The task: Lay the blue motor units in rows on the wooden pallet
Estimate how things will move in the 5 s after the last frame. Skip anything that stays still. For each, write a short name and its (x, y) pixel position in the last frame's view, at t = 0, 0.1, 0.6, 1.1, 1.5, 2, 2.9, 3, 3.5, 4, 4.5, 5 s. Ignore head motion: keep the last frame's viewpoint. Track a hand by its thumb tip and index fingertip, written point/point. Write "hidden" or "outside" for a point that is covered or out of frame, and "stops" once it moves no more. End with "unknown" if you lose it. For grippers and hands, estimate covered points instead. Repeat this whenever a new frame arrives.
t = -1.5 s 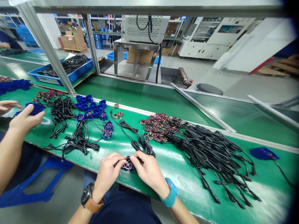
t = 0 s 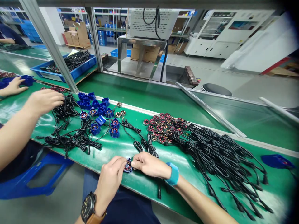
blue motor unit with copper coil and black cable: (128, 166) (127, 166) (127, 171) (128, 173) (127, 171) (127, 170) (126, 169) (127, 169) (127, 167) (128, 165) (127, 168) (126, 172)
left hand: (124, 163)/(128, 161) (122, 163)/(127, 161) (130, 180)/(126, 164) (130, 182)/(127, 166) (128, 180)/(124, 162) (127, 178)/(123, 164) (126, 175)/(124, 160) (126, 175)/(125, 161) (126, 178)/(126, 159) (131, 169)/(130, 155) (128, 171)/(126, 159) (130, 179)/(124, 156)
right hand: (130, 164)/(140, 168) (130, 164)/(139, 169) (131, 169)/(139, 181) (132, 173)/(139, 183) (131, 170)/(138, 183) (129, 167)/(131, 166) (128, 161)/(138, 176) (128, 158)/(138, 173) (131, 154)/(137, 176) (134, 151)/(143, 168) (128, 165)/(129, 165) (129, 168)/(130, 171)

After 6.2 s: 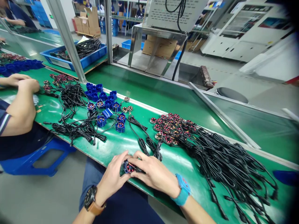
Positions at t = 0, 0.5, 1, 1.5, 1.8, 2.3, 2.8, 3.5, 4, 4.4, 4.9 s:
left hand: (128, 172)/(128, 151) (131, 173)/(128, 151) (129, 172)/(129, 152) (131, 175)/(129, 156) (129, 174)/(128, 154) (125, 173)/(125, 151) (132, 174)/(128, 155) (128, 164)/(131, 163) (128, 164)/(130, 164) (128, 165)/(130, 164) (127, 173)/(131, 164)
right hand: (132, 174)/(125, 159) (132, 172)/(126, 163) (133, 176)/(127, 165) (134, 178)/(129, 168) (128, 179)/(126, 166) (129, 169)/(126, 159) (138, 171)/(136, 171) (137, 165)/(138, 174) (134, 167)/(141, 177) (134, 166)/(142, 176) (131, 164)/(129, 163)

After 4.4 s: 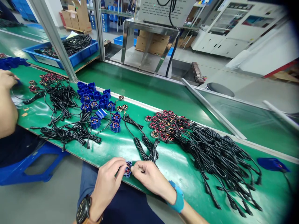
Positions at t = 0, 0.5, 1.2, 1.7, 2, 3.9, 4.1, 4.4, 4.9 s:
left hand: (124, 166)/(127, 165) (124, 175)/(128, 165) (125, 175)/(127, 163) (122, 173)/(118, 159) (121, 173)/(117, 159) (92, 137)/(91, 129) (84, 128)/(79, 119) (76, 129)/(72, 121) (75, 128)/(74, 127)
right hand: (131, 167)/(139, 176) (128, 165)/(126, 164) (134, 177)/(126, 168) (131, 178)/(122, 165) (129, 176)/(121, 163) unknown

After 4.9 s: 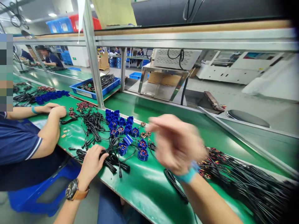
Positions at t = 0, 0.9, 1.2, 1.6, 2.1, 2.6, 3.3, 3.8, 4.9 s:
bunch of blue motor units with black cables: (125, 146) (127, 153) (127, 155) (123, 148) (143, 154) (249, 205) (148, 153) (142, 148) (154, 164)
left hand: (107, 153)/(105, 151) (102, 164)/(105, 154) (94, 162)/(105, 154) (94, 164)/(107, 157) (110, 170)/(124, 160) unknown
right hand: (136, 132)/(130, 121) (130, 157)/(127, 149) (131, 162)/(126, 151) (121, 154)/(121, 143) (142, 161)/(143, 153) (244, 207)/(240, 187) (149, 163)/(151, 146) (142, 161)/(144, 140) (161, 179)/(150, 154)

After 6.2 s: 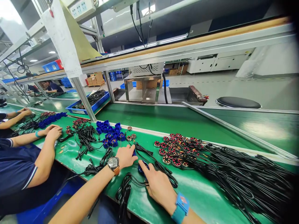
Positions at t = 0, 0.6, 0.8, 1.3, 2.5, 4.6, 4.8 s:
single blue motor unit with black cable: (133, 152) (103, 121) (98, 129) (79, 132) hidden hidden hidden
left hand: (137, 157)/(134, 148) (110, 120)/(104, 112) (104, 128)/(99, 121) (86, 129)/(81, 125) unknown
right hand: (154, 183)/(140, 161) (148, 179)/(139, 158) (143, 177)/(137, 156) (137, 173)/(134, 153) unknown

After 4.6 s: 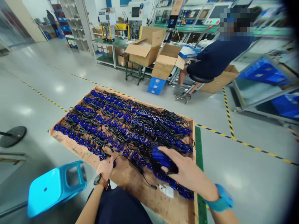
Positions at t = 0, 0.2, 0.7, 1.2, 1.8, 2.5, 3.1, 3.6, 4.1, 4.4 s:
bunch of blue motor units with black cables: (163, 159) (132, 167) (124, 170) (138, 180) (132, 172) (129, 171) (127, 170) (127, 166) (130, 183) (127, 181)
left hand: (112, 156)/(110, 167) (112, 157)/(109, 166) (117, 179)/(121, 167) (127, 178)/(129, 174) (117, 175)/(119, 176) (117, 178)/(125, 169) (121, 182)/(122, 172) (122, 185)/(121, 174) (125, 172)/(122, 167) (123, 173)/(124, 162)
right hand: (165, 166)/(157, 149) (141, 175)/(127, 164) (125, 173)/(119, 168) (138, 182)/(137, 171) (126, 178)/(125, 177) (129, 175)/(131, 165) (127, 169)/(126, 163) (129, 169)/(126, 164) (135, 188)/(129, 182) (132, 184)/(127, 181)

